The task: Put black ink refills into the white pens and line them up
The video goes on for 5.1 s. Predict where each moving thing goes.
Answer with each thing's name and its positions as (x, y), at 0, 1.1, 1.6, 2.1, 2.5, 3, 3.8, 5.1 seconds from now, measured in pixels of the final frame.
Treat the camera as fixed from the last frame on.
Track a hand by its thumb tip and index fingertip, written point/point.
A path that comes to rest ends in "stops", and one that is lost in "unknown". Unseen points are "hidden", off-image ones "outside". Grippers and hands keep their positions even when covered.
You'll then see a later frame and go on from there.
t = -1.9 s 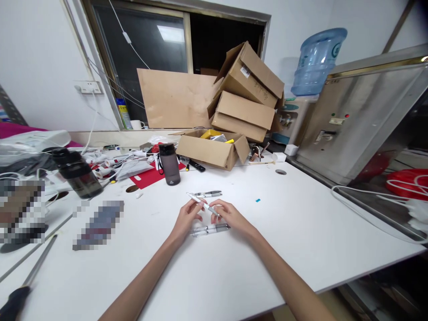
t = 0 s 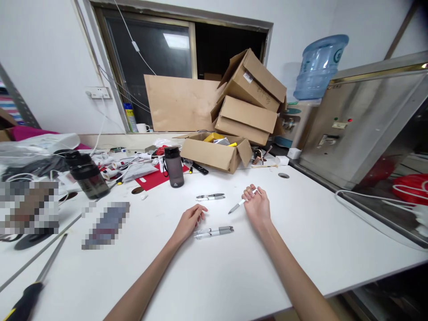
white pen with grey grip: (242, 202) (241, 202) (216, 201) (210, 209) (212, 204) (210, 223) stops
white pen with grey grip: (211, 198) (211, 198) (211, 198) (211, 198) (211, 198) (211, 198) (211, 198) (211, 207)
left hand: (203, 208)/(207, 213) (204, 209)/(208, 214) (206, 209)/(209, 208) (208, 209)/(207, 211) (199, 201)/(199, 204) (198, 221)/(198, 223) (194, 202)/(195, 199) (201, 206)/(202, 204)
right hand: (256, 186)/(255, 191) (255, 187)/(255, 189) (226, 202)/(222, 200) (224, 202)/(220, 204) (225, 203)/(222, 204) (223, 221)/(220, 222) (229, 205)/(226, 199) (225, 206)/(221, 209)

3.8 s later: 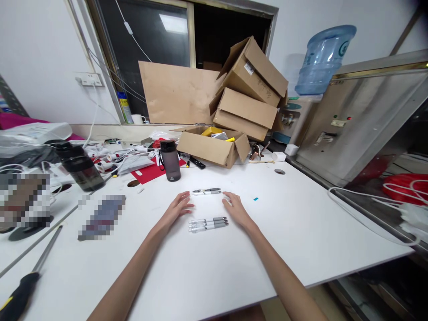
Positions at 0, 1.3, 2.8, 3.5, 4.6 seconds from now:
white pen with grey grip: (207, 193) (207, 202) (207, 204) (207, 204) (202, 202)
left hand: (189, 197)/(191, 193) (197, 201)/(198, 199) (195, 200)/(195, 211) (196, 201)/(197, 211) (195, 199)/(192, 213)
right hand: (224, 200)/(222, 194) (221, 201)/(217, 204) (218, 203)/(214, 204) (219, 203)/(215, 202) (225, 194)/(222, 193)

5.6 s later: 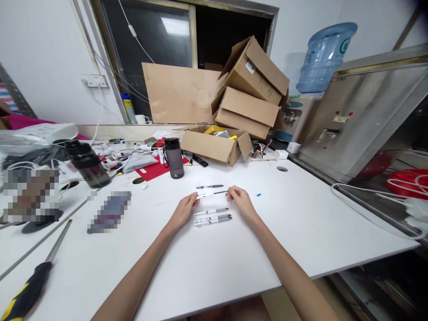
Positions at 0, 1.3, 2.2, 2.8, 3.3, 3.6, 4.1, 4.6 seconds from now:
black ink refill: (220, 193) (230, 181) (230, 183) (229, 182) (228, 183) (230, 184) (230, 186) (221, 193)
left hand: (198, 193)/(196, 205) (199, 197)/(203, 197) (199, 197)/(203, 196) (198, 192)/(201, 194) (197, 192)/(201, 193) (197, 191)/(201, 193) (198, 192)/(202, 194) (201, 195)/(205, 195)
right hand: (230, 187)/(229, 195) (238, 182)/(236, 183) (241, 179)/(238, 190) (237, 183)/(236, 186) (236, 184)/(235, 183) (240, 181)/(238, 190) (240, 181)/(238, 192) (227, 192)/(225, 194)

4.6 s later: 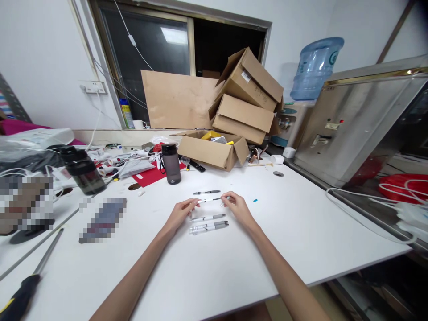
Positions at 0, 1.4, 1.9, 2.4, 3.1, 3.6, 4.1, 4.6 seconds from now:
white pen with grey grip: (204, 201) (209, 201) (212, 205) (211, 201) (212, 204) (210, 203) (209, 203) (200, 211)
right hand: (223, 198)/(222, 199) (220, 200)/(220, 198) (224, 196)/(219, 200) (224, 198)/(220, 197) (224, 197)/(220, 198) (222, 199)/(218, 202) (221, 200)/(216, 203) (213, 208)/(209, 209)

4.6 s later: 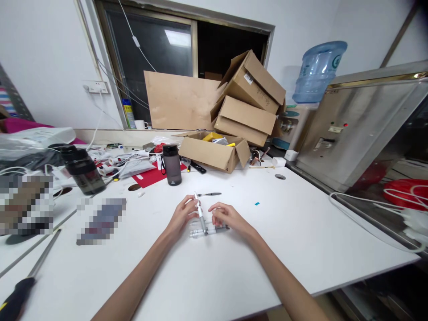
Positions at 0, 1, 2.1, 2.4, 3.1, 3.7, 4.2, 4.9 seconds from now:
white pen with grey grip: (201, 214) (235, 207) (239, 204) stops
left hand: (198, 201)/(198, 201) (196, 203)/(201, 207) (199, 206)/(203, 210) stops
right hand: (213, 212)/(209, 212) (246, 187)/(246, 193) (252, 188)/(253, 191) stops

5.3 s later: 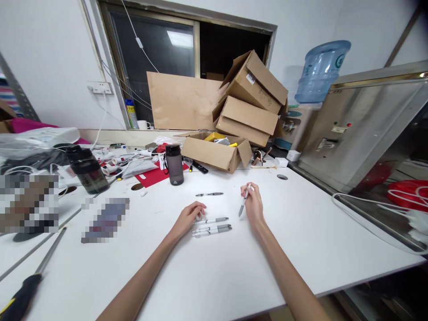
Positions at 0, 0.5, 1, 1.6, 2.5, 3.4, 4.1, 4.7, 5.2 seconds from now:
white pen with grey grip: (244, 201) (212, 211) (211, 211) (209, 221) stops
clear pen with black grip: (210, 194) (210, 194) (210, 194) (210, 194) (209, 193) (209, 205) (210, 210) stops
left hand: (202, 207)/(206, 210) (210, 210)/(213, 209) (200, 210)/(201, 212) (197, 218)/(198, 219) (196, 202)/(199, 197) (200, 206)/(203, 208) (202, 210)/(201, 220) stops
right hand: (249, 187)/(249, 186) (216, 211)/(211, 208) (223, 208)/(219, 211) (218, 213)/(216, 218) (222, 209)/(218, 214) (218, 207)/(215, 210) (219, 209)/(215, 217) (216, 209)/(213, 213) (216, 211)/(213, 211)

